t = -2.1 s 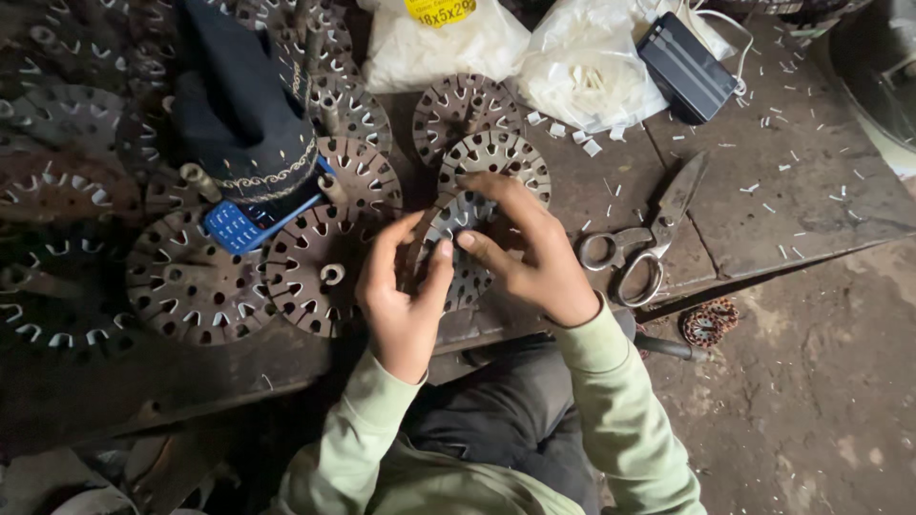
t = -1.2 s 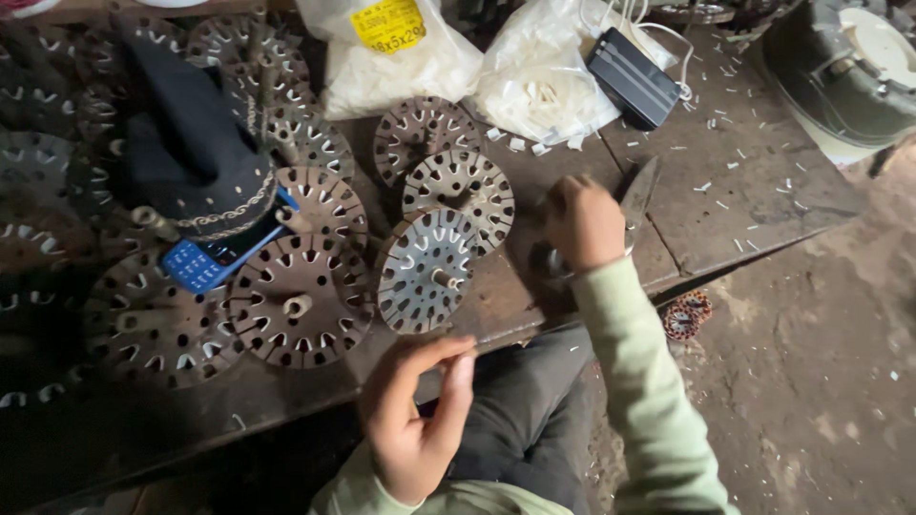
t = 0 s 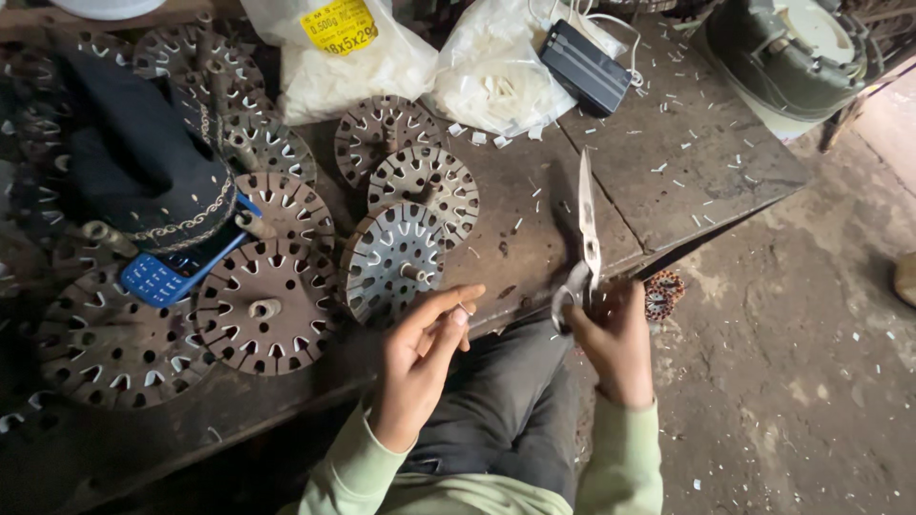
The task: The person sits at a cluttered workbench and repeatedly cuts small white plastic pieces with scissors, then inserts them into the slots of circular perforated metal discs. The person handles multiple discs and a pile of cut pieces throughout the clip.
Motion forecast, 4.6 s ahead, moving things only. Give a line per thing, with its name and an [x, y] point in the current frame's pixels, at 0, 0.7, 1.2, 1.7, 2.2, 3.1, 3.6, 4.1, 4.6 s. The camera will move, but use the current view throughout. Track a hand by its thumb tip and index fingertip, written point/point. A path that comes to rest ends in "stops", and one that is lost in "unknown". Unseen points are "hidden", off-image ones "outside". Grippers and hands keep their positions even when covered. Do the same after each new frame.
large metal scissors: [588, 257] [503, 366] [487, 364] [490, 380] [592, 225] [567, 219] stops
small white plastic piece: [464, 310] [467, 301] [439, 308] [446, 318] [463, 348] [423, 348] [415, 330] [406, 310] [403, 334]
left hand: [461, 319]/[473, 293] [469, 321]/[466, 291] [441, 321]/[441, 304] [451, 331]/[449, 314] [454, 343]/[459, 333] [412, 359]/[418, 342] [353, 331]/[326, 306] [391, 330]/[388, 311] [396, 350]/[391, 329]
right hand: [568, 299]/[598, 290] [477, 437]/[502, 384] [465, 406]/[498, 404] [479, 433]/[507, 443] [583, 263]/[595, 269] [434, 353]/[436, 343] [414, 304]/[400, 287] [419, 315]/[409, 303] [428, 349]/[414, 328]

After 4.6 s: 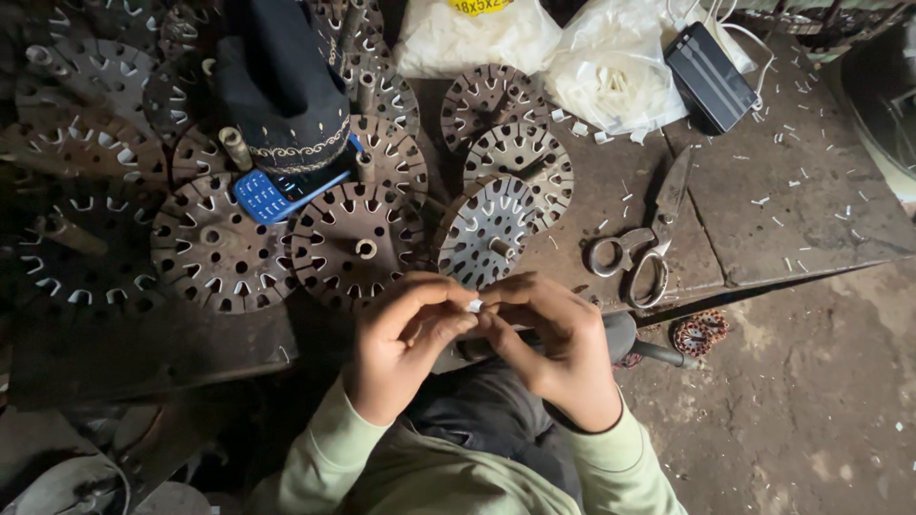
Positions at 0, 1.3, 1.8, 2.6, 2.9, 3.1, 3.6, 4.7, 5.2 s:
small white plastic piece: [638, 134] [638, 134] [638, 134] [638, 134] [638, 134] [638, 134] [638, 134] hidden [523, 301]
left hand: [465, 318]/[464, 298] [449, 253]/[441, 217] [459, 244]/[453, 213] [484, 213]/[462, 193] [493, 224]/[466, 191] [476, 220]/[461, 186] [483, 220]/[461, 205] [533, 311]/[529, 274] [521, 309]/[525, 304]
right hand: [495, 325]/[487, 302] [483, 239]/[482, 214] [480, 234]/[494, 214] [568, 283]/[549, 269] [655, 514]/[611, 506] outside outside/[836, 470] [628, 210]/[627, 201] [550, 348]/[570, 303]

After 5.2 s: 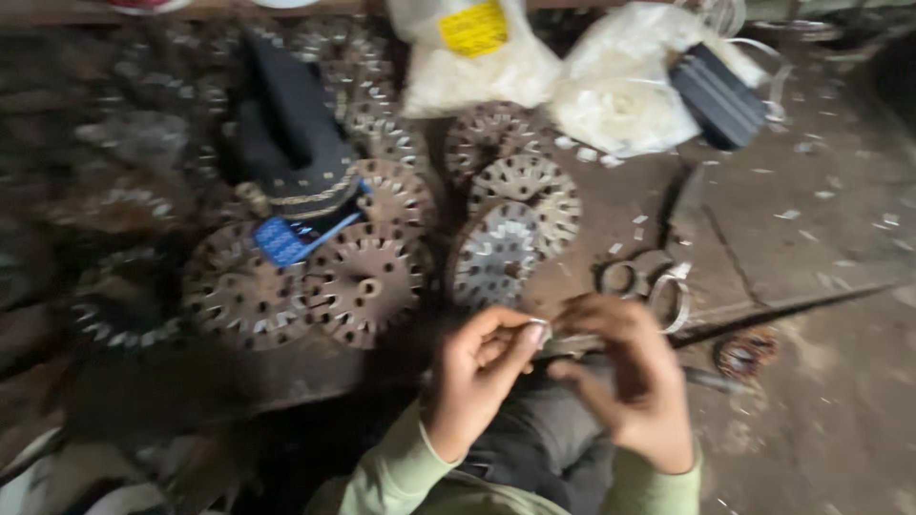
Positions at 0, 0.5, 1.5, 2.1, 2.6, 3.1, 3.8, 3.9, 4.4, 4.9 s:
large metal scissors: [673, 250] [673, 250] [673, 250] [673, 250] [677, 246] [677, 279] [579, 398] [560, 390] [553, 372] [572, 375]
small white plastic piece: [541, 328] [534, 326] [481, 344] [483, 343] [508, 337] [532, 337] [552, 314] [549, 307] [553, 312] [540, 308]
left hand: [533, 338]/[537, 332] [516, 344]/[505, 333] [473, 353]/[452, 336] [479, 353]/[461, 337] [500, 336]/[513, 321] [528, 344]/[535, 324] [543, 322]/[546, 299] [538, 322]/[542, 293] [533, 327]/[538, 316] [530, 321]/[531, 305]
right hand: [560, 378]/[576, 332] [539, 336]/[527, 311] [483, 472]/[516, 217] [603, 405]/[677, 282] [627, 268]/[649, 273] [633, 323]/[676, 312] [553, 453]/[572, 410] [526, 450]/[553, 404] [510, 418]/[543, 417] [537, 417]/[547, 420]

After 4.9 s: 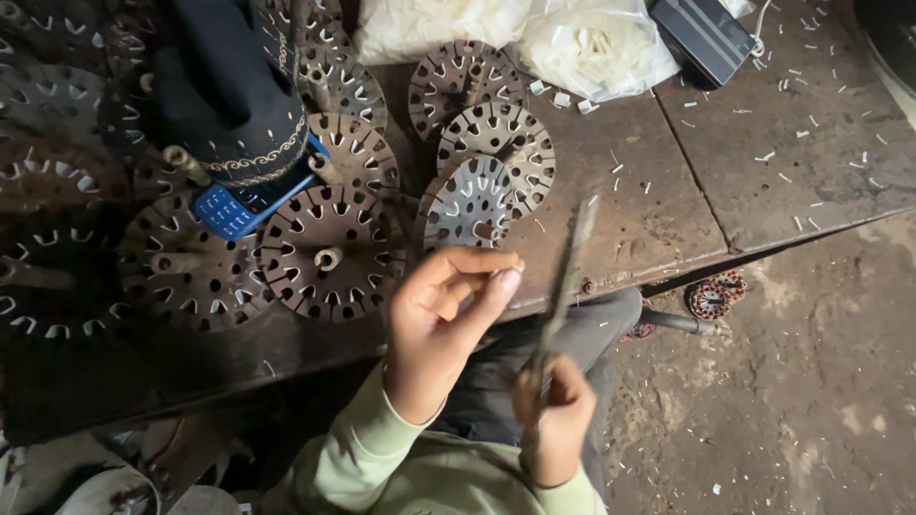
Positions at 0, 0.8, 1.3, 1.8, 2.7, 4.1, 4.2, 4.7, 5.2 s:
large metal scissors: [551, 332] [646, 207] [646, 207] [646, 207] [646, 207] [646, 207] [649, 206] [657, 236] [620, 322]
small white plastic piece: [517, 267] [523, 312] [470, 310] hidden hidden hidden hidden hidden hidden
small white plastic piece: [587, 106] [587, 106] [587, 106] [587, 106] [587, 106] [527, 297] [526, 305] [522, 297] [522, 274]
left hand: [506, 283]/[507, 266] [508, 319]/[511, 315] [454, 311]/[460, 301] [422, 285]/[401, 253] [462, 203]/[425, 171] [524, 303]/[533, 280] [526, 307]/[535, 300] [517, 305]/[525, 294] [519, 287]/[533, 262]
right hand: [518, 374]/[528, 377] [534, 339]/[541, 301] [485, 332]/[485, 302] [474, 261]/[467, 244] [531, 233]/[543, 195] [584, 242]/[598, 229] [581, 234]/[614, 233] [610, 299]/[657, 306] [559, 389]/[560, 372]

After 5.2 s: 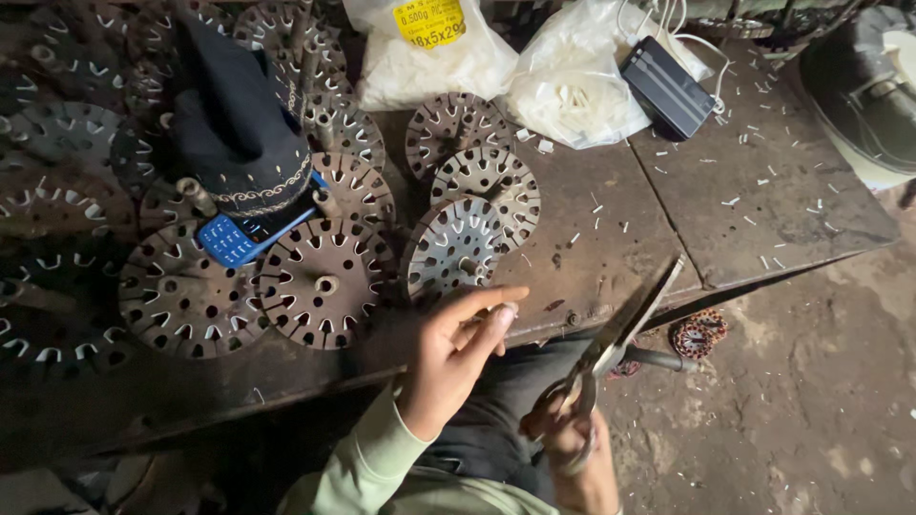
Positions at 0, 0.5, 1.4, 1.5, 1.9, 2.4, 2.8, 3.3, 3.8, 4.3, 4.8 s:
large metal scissors: [604, 355] [519, 374] [514, 369] [522, 374] [514, 369] [516, 369] [511, 373] [515, 367] [509, 373] [501, 368] [501, 369]
small white plastic piece: [510, 308] [501, 303] [508, 310] [515, 313] [502, 312] [502, 309] [508, 315] [499, 313] [494, 313] [494, 322] hidden
left hand: [506, 318]/[520, 294] [499, 316]/[505, 295] [491, 324]/[496, 305] [494, 328]/[499, 309] [499, 322]/[501, 305] [485, 328]/[488, 306] [486, 329]/[488, 309] [483, 328]/[484, 314] [485, 324]/[486, 307] [478, 340]/[477, 314] [481, 343]/[477, 319]
right hand: [547, 423]/[547, 406] [477, 467]/[502, 418] [472, 431]/[498, 412] [482, 437]/[511, 421] [483, 430]/[504, 424] [500, 445]/[513, 421] [492, 451]/[503, 411] [501, 441]/[512, 423] [467, 426]/[494, 426] [460, 427]/[489, 410] [470, 426]/[496, 416]

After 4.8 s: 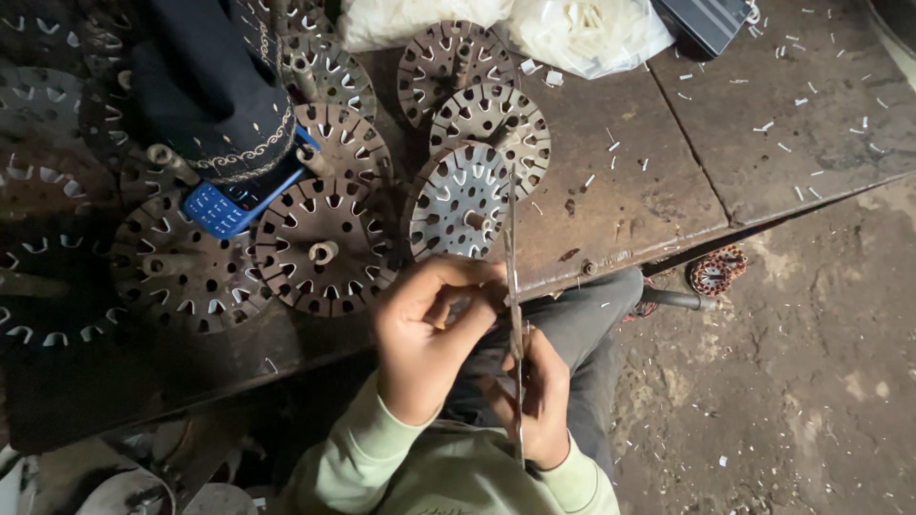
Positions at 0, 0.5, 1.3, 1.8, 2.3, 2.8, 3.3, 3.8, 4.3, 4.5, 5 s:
large metal scissors: [515, 326] [528, 324] [654, 172] [625, 162] [625, 162] [625, 162] [625, 162] [625, 162] [625, 162] [625, 162] [652, 197]
small white plastic piece: hidden hidden [515, 282] [471, 283] hidden hidden hidden hidden hidden hidden hidden
small white plastic piece: [554, 77] [554, 77] [554, 77] [554, 77] [554, 77] [554, 77] [554, 77] [534, 168] [517, 248] [510, 277] [513, 284]
left hand: [492, 301]/[487, 276] [503, 318]/[503, 298] [502, 278]/[511, 263] [458, 287]/[466, 271] [430, 259]/[398, 204] [448, 222]/[420, 177] [444, 215]/[423, 197] [445, 274]/[420, 236] [514, 288]/[525, 271] [491, 283]/[501, 260] [511, 290]/[508, 279]
right hand: [486, 380]/[512, 369] [497, 387]/[516, 358] [608, 209]/[644, 172] [488, 296]/[491, 280] [459, 239]/[451, 223] [449, 208]/[452, 143] [566, 137]/[570, 128] [560, 95]/[569, 85] [540, 314]/[526, 291] [566, 230]/[572, 205] [625, 251]/[672, 243]

